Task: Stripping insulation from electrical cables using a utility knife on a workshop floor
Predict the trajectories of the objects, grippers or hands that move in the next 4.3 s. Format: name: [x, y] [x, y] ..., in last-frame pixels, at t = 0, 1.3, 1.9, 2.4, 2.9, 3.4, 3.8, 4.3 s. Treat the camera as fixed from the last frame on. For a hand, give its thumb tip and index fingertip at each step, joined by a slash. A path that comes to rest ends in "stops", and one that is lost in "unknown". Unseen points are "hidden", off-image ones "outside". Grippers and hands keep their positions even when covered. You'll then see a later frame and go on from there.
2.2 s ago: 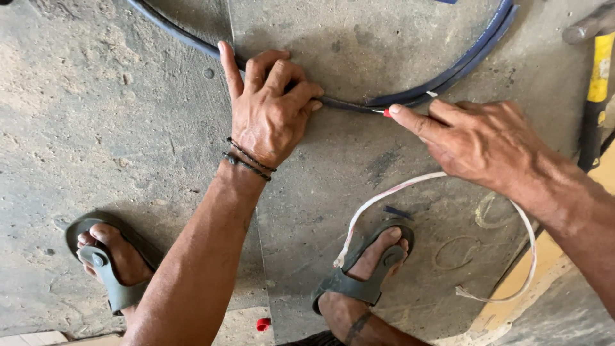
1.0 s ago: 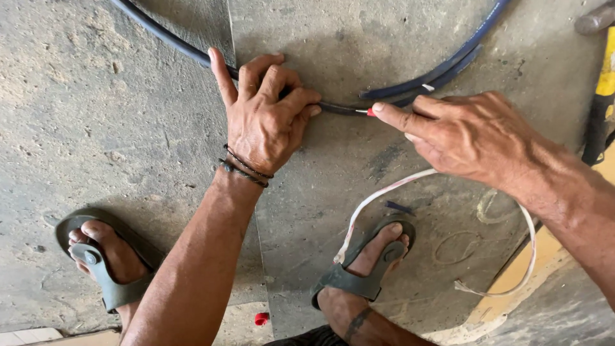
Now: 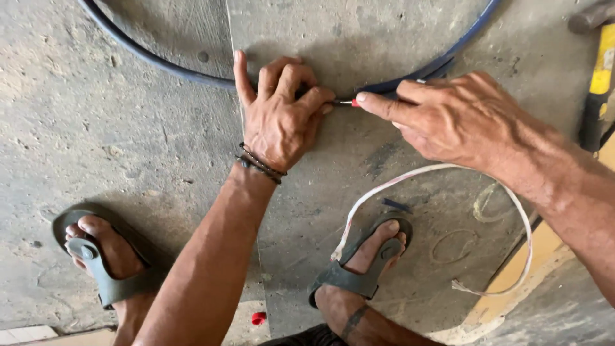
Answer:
red utility knife: [356, 103] [481, 91] [479, 99] [477, 95] [505, 83] [517, 81] [534, 76] [524, 73]
dark blue cable sheath: [159, 63] [180, 69] [180, 78] [191, 79] [190, 72] [191, 74] [194, 74] [165, 10]
left hand: [331, 102]/[326, 94] [334, 96]/[334, 93] [375, 102]/[387, 97] [372, 112]/[377, 100] [374, 112]/[380, 97] [372, 112]/[380, 98] [370, 113]/[379, 100] [383, 107]/[388, 97]
right hand: [409, 119]/[363, 95] [494, 96]/[440, 89] [491, 110]/[441, 98] [498, 113]/[438, 100] [526, 96]/[467, 89] [545, 92]/[484, 84] [556, 77]/[502, 71] [490, 104]/[518, 63]

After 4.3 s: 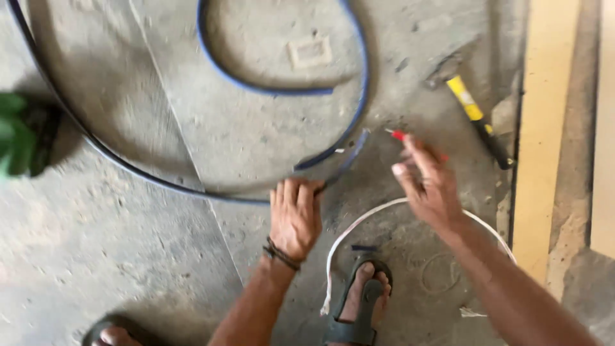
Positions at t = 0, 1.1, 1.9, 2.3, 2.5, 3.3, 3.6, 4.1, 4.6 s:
red utility knife: [411, 142] [388, 162] stops
dark blue cable sheath: [168, 185] [203, 182] [208, 186] [210, 184] [212, 181] [213, 196] stops
left hand: [320, 194]/[323, 186] [378, 220]/[386, 207] [370, 210]/[372, 200] [369, 212]/[371, 201] [376, 220]/[377, 205] [392, 217]/[381, 205] [375, 211]/[377, 208] [379, 224]/[385, 202] [381, 213]/[382, 198]
right hand: [401, 167]/[407, 136] [395, 230]/[393, 212] [388, 222]/[383, 207] [390, 224]/[382, 212] [391, 219]/[387, 214] [390, 216]/[383, 207] [381, 223]/[381, 209] [396, 221]/[400, 205] [387, 215]/[383, 220]

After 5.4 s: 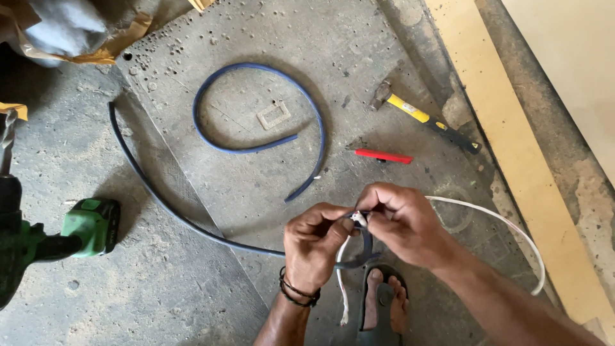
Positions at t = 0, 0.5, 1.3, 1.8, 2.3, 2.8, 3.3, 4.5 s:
dark blue cable sheath: [223, 241] [225, 248] [236, 251] [236, 251] [292, 246] [286, 272] [284, 253] [292, 195]
white inner cable core: [359, 220] hidden hidden [318, 243] [370, 236] [382, 283] [383, 263] [388, 240]
left hand: [352, 225]/[351, 213] [354, 220]/[353, 217] [338, 201]/[348, 197] [263, 154]/[278, 169] [197, 97]/[236, 123] [387, 235]/[379, 237] [351, 173]/[358, 181] outside
right hand: [367, 220]/[362, 225] [357, 218]/[359, 220] [341, 214]/[335, 211] [332, 267]/[349, 277] [423, 287]/[427, 296] [420, 300]/[405, 291] [432, 273]/[417, 235] [475, 284]/[474, 283]

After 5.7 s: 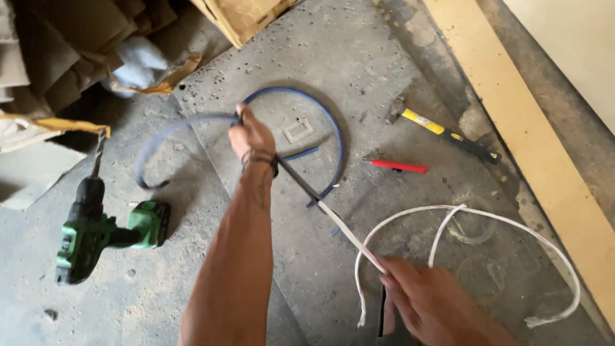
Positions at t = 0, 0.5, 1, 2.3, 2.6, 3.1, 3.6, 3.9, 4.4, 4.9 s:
dark blue cable sheath: [240, 120] [195, 127] [251, 102] [285, 99] stops
white inner cable core: [356, 240] [487, 288] [598, 328] [371, 324] [369, 303] [397, 305] [392, 301] [405, 296] [422, 303] [430, 315]
left hand: [236, 105]/[259, 127] [139, 84]/[143, 96] [189, 51]/[199, 79] [364, 245]/[367, 233] [358, 232]/[359, 233] [365, 236]/[369, 224] [357, 225]/[358, 219] [350, 228]/[355, 225] [375, 227]/[384, 238] [381, 235]/[388, 251]

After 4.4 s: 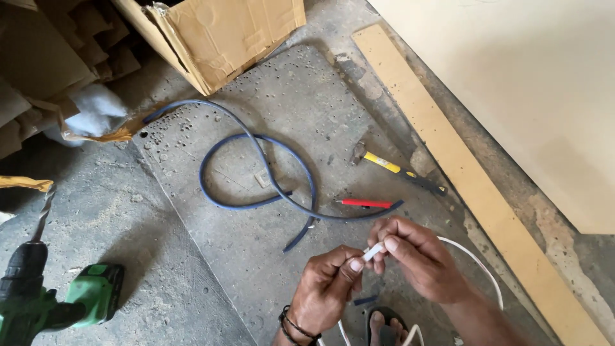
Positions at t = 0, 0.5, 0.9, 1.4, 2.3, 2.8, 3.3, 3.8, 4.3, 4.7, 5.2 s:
white inner cable core: [413, 332] [423, 342] [393, 334] [389, 330] [389, 321] [391, 317] [393, 319] [391, 332] [395, 337] [397, 340] [370, 310]
left hand: [360, 262]/[369, 272] [366, 270]/[374, 284] [376, 276]/[374, 275] [372, 277]/[374, 267] [383, 274]/[381, 261] [382, 270]/[382, 257] [376, 268]/[375, 261] [375, 262]/[377, 257] [363, 259]/[366, 240] [361, 261]/[365, 240] [350, 247]/[355, 246]
right hand: [389, 244]/[382, 252] [402, 247]/[392, 255] [417, 245]/[408, 252] [409, 256]/[399, 241] [407, 261]/[398, 250] [397, 265]/[392, 257] [391, 262]/[387, 265] [388, 260]/[386, 254] [383, 257]/[373, 249] [369, 253]/[368, 259] [367, 259]/[369, 268]

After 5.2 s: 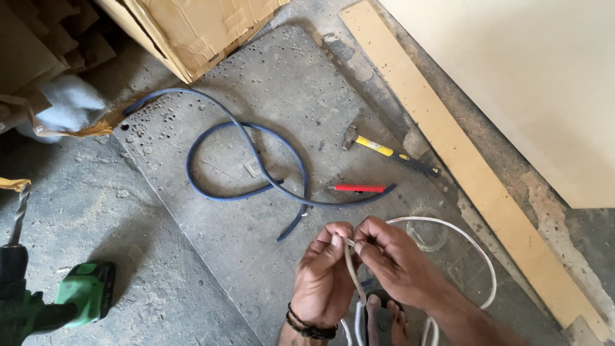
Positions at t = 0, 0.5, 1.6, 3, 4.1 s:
white inner cable core: [360, 298] [372, 334] [373, 282] [364, 305] [365, 305]
left hand: [338, 236]/[344, 236] [328, 228]/[333, 224] [363, 245]/[351, 232] [358, 237]/[355, 230] [369, 246]/[361, 236]
right hand: [356, 248]/[359, 256] [359, 265]/[361, 270] [389, 228]/[387, 231] [367, 236]/[371, 239] [372, 234]/[382, 238]

